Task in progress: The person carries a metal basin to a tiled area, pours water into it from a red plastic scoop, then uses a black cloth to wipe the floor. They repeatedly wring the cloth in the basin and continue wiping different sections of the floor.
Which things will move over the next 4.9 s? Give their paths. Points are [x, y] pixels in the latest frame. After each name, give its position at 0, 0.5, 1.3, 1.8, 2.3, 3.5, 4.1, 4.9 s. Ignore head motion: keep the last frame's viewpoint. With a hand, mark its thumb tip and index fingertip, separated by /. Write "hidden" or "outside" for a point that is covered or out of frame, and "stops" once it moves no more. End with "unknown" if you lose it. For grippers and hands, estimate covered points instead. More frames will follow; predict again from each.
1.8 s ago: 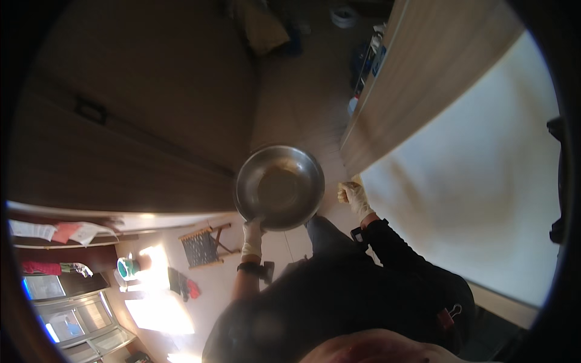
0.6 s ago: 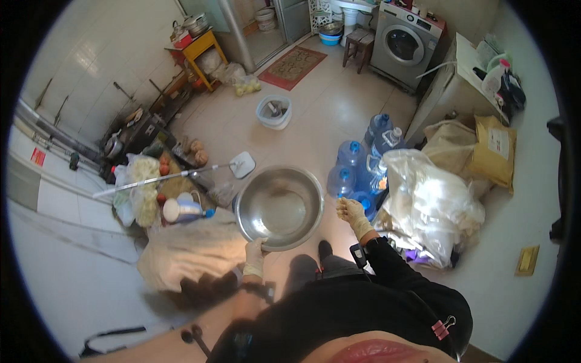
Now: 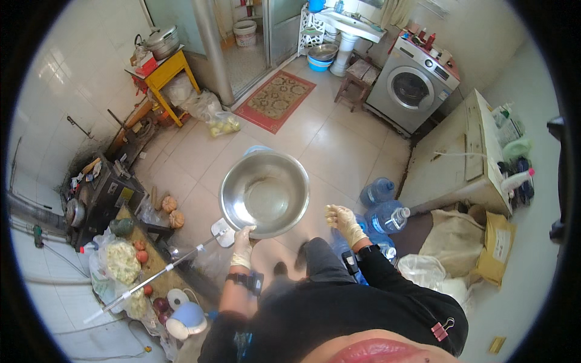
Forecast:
stainless steel basin: [264, 194] [265, 125] [252, 53] [231, 36] [226, 43] [232, 47] [235, 45] [229, 48]
left hand: [252, 225]/[255, 225] [255, 145]/[258, 146] [245, 61]/[245, 62] [229, 42]/[229, 44] [221, 49]/[222, 47] [226, 45]/[225, 47] [228, 47]/[229, 46] [227, 51]/[227, 51]
right hand: [331, 206]/[328, 208] [325, 112]/[326, 117] [296, 54]/[295, 56] [250, 24]/[251, 27] [251, 36]/[252, 38] [247, 40]/[247, 41] [253, 33]/[255, 34] [252, 25]/[252, 26]

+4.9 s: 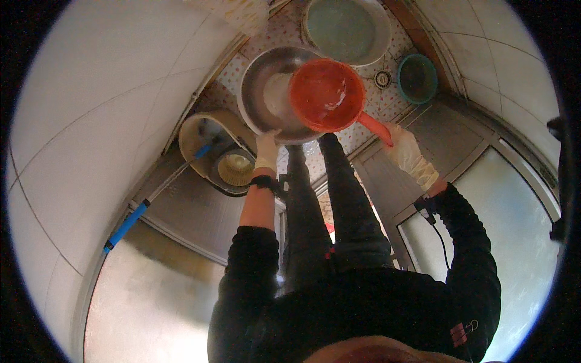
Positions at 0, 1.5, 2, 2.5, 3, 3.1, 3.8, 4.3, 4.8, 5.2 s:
stainless steel basin: [280, 95] [346, 102] [344, 105] [333, 115] [319, 101] [314, 99] [311, 93] stops
red plastic scoop: [327, 95] [408, 136] [416, 139] [392, 134] [365, 124] [361, 121] [367, 95] [355, 76] [369, 49] [351, 20]
left hand: [280, 141]/[279, 130] [340, 120]/[337, 116] [338, 109]/[335, 111] [316, 138]/[313, 137] [300, 145]/[303, 134] [296, 142]/[299, 130] [288, 124]/[291, 121] [288, 124]/[292, 119] [286, 119]/[287, 122] [287, 132]/[285, 122]
right hand: [383, 141]/[383, 126] [382, 190]/[390, 183] [384, 189]/[392, 184] [381, 191]/[390, 179] [386, 181]/[393, 165] [387, 178]/[395, 161] [407, 153]/[415, 133] [398, 139]/[403, 119] [386, 108]/[394, 99] [377, 49]/[381, 47]

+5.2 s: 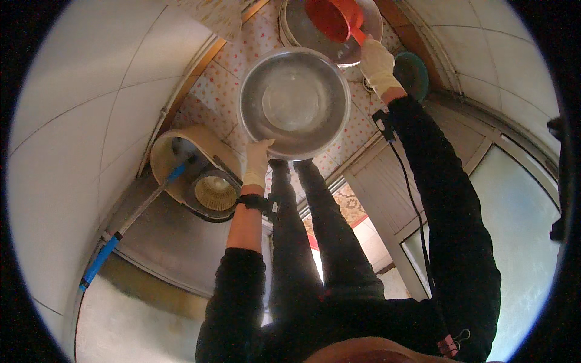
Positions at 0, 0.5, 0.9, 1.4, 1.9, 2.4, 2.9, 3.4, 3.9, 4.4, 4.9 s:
stainless steel basin: [294, 103] [293, 104] [292, 103] [292, 103] [292, 101] [288, 104] [296, 137] [329, 205] [331, 260] [354, 309] [352, 313]
red plastic scoop: [333, 16] [349, 29] [353, 62] [328, 71] [338, 38] [342, 18] [342, 18] [342, 18] [342, 18] hidden hidden
left hand: [273, 149]/[269, 139] [272, 155]/[273, 139] [272, 145]/[270, 141] [272, 141]/[268, 135] [272, 143]/[270, 136] [258, 155]/[262, 142] [245, 175]/[245, 165] [282, 203]/[281, 200] [324, 236]/[324, 233] [370, 294]/[370, 290] [374, 304]/[372, 301]
right hand: [364, 46]/[367, 44] [371, 62]/[373, 63] [395, 122]/[402, 101] [382, 131]/[388, 107] [352, 64]/[349, 67] [333, 85]/[331, 74] [366, 128]/[357, 125] [362, 237]/[354, 224] [325, 291]/[324, 282] [327, 329]/[328, 320] [320, 329]/[321, 322]

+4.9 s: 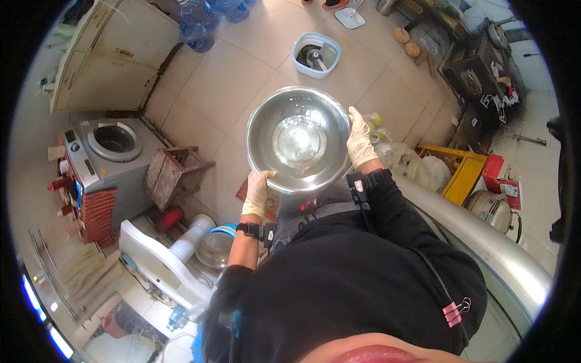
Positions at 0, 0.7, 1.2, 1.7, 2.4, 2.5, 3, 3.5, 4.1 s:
stainless steel basin: [300, 140] [248, 72] [217, 38] [207, 13] outside outside outside outside outside
left hand: [272, 173]/[274, 171] [218, 99]/[222, 101] [191, 65]/[193, 67] [183, 39]/[186, 40] [195, 5]/[198, 5] outside outside outside outside
right hand: [354, 107]/[346, 108] [299, 43]/[292, 49] [254, 16]/[261, 19] outside outside outside outside outside outside

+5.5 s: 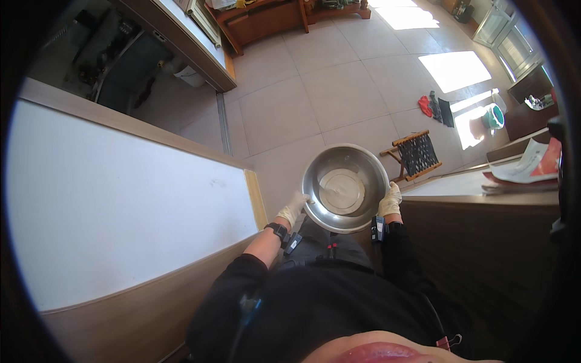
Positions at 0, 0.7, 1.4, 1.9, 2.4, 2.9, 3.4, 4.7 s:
stainless steel basin: [345, 189] [375, 62] [401, 13] outside outside outside outside outside
left hand: [312, 199]/[312, 199] [350, 61]/[350, 64] [384, 6]/[383, 6] outside outside outside outside outside
right hand: [392, 180]/[383, 180] [414, 67]/[406, 69] [433, 26]/[424, 27] [436, 4]/[429, 6] outside outside outside outside

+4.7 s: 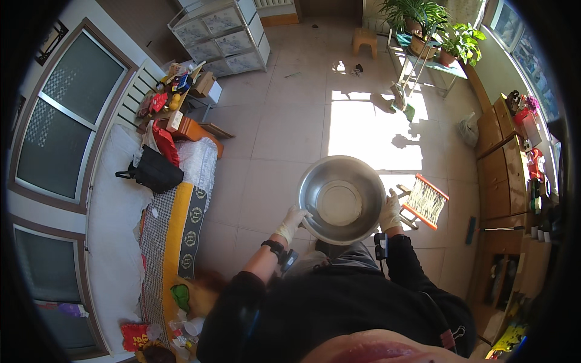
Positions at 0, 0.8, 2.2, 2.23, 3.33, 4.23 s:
stainless steel basin: [341, 201] [326, 82] [317, 68] stops
left hand: [309, 212]/[311, 212] [306, 88]/[306, 90] [310, 76]/[310, 78] [310, 78]/[310, 81] [307, 78]/[304, 82] [310, 68]/[315, 70]
right hand: [390, 188]/[380, 188] [363, 78]/[355, 81] [334, 59]/[333, 63] [333, 61]/[333, 66] [319, 71]/[320, 70] [311, 70]/[309, 73]

